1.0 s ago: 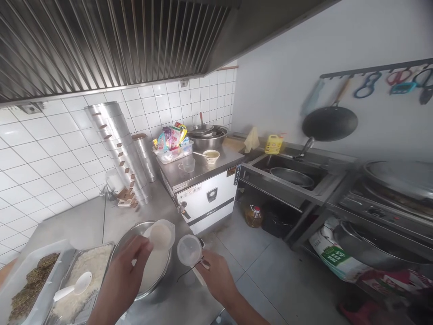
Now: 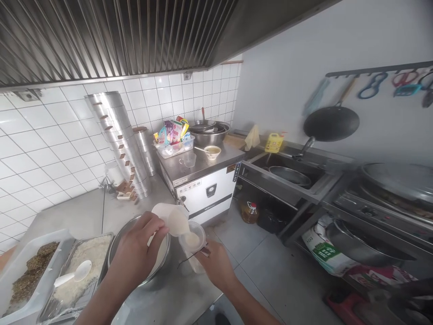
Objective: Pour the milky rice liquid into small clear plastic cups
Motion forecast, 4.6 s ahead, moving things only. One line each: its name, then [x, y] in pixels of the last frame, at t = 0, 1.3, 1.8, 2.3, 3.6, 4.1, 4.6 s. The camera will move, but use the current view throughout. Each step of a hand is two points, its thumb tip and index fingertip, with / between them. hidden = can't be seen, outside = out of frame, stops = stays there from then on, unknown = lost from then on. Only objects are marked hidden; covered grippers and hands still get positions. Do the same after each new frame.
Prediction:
small translucent funnel: [193, 238] [196, 239] [196, 239] [195, 239] [203, 236] stops

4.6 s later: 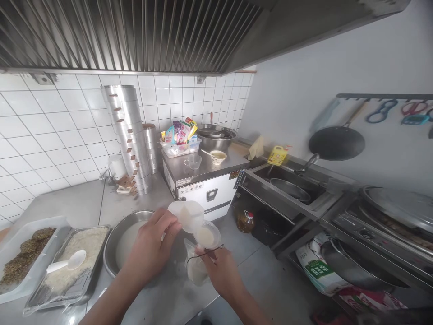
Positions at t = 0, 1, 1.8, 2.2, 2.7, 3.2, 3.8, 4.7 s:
translucent plastic measuring cup: [187, 216] [186, 218] [186, 215] [187, 214] [187, 211] [189, 208] [194, 211] [140, 263]
small translucent funnel: [207, 236] [206, 238] [205, 237] [207, 239] [205, 239] [205, 239] [208, 239] [215, 231]
left hand: [176, 222]/[176, 230] [175, 226]/[175, 233] [174, 225]/[176, 230] [175, 226]/[177, 230] [178, 228]/[181, 233] [175, 231]/[182, 236] [177, 234]/[185, 237] [133, 271]/[135, 277]

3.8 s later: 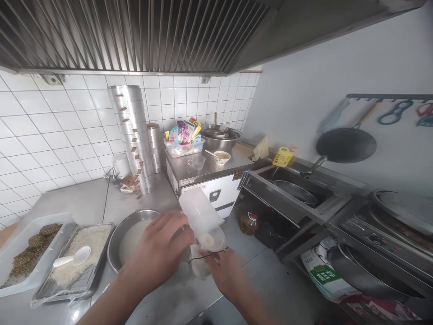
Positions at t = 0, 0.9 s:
translucent plastic measuring cup: [200, 211] [143, 261]
small translucent funnel: [212, 239] [219, 231]
left hand: [183, 233]/[190, 236] [137, 268]/[138, 274]

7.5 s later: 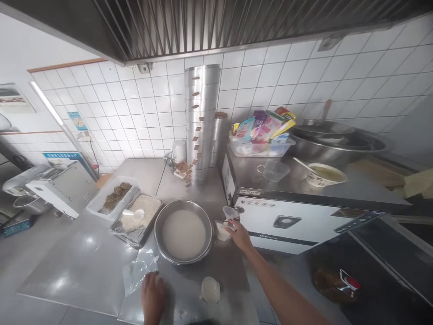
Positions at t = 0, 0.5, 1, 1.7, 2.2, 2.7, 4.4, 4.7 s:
small translucent funnel: [231, 214] [229, 214] [229, 214] [229, 214] [229, 214] [230, 216] [277, 315] [278, 307]
clear plastic spout pouch: [141, 269] [150, 290] [142, 287] outside outside outside outside outside
left hand: [159, 278]/[160, 272] [139, 295]/[147, 292] [140, 286]/[130, 281] outside [204, 273]/[204, 268] [230, 219]/[232, 217] [201, 301]/[199, 293] unknown
right hand: [227, 226]/[228, 222] [218, 275]/[218, 280] [200, 320]/outside [227, 324]/[220, 308] unknown

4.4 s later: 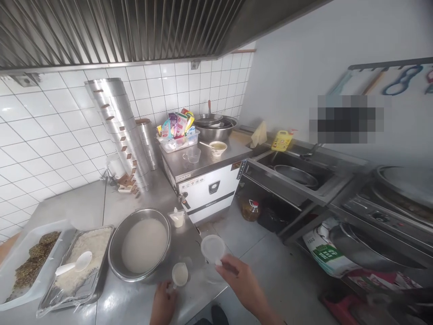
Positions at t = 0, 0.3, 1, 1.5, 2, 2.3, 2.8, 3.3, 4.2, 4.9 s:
translucent plastic measuring cup: [180, 274] [176, 265] [159, 231] [162, 231] [160, 225] [159, 221] [159, 219] [158, 216] [158, 215] [172, 232]
small translucent funnel: [213, 248] [214, 244] [181, 245] [178, 245] [178, 245] [178, 243] [179, 243] [178, 243] [178, 243] [178, 253]
clear plastic spout pouch: [213, 273] [213, 269] [183, 264] [178, 264] [178, 263] [179, 264] [179, 264] [179, 265] stops
right hand: [216, 262]/[216, 268] [217, 259]/[215, 260] [187, 258]/[185, 260] [183, 258]/[178, 259] [184, 256]/[180, 259] [183, 254]/[181, 257] [182, 254]/[179, 255] [182, 254]/[178, 254] [181, 254]/[179, 256] [179, 253]/[175, 253]

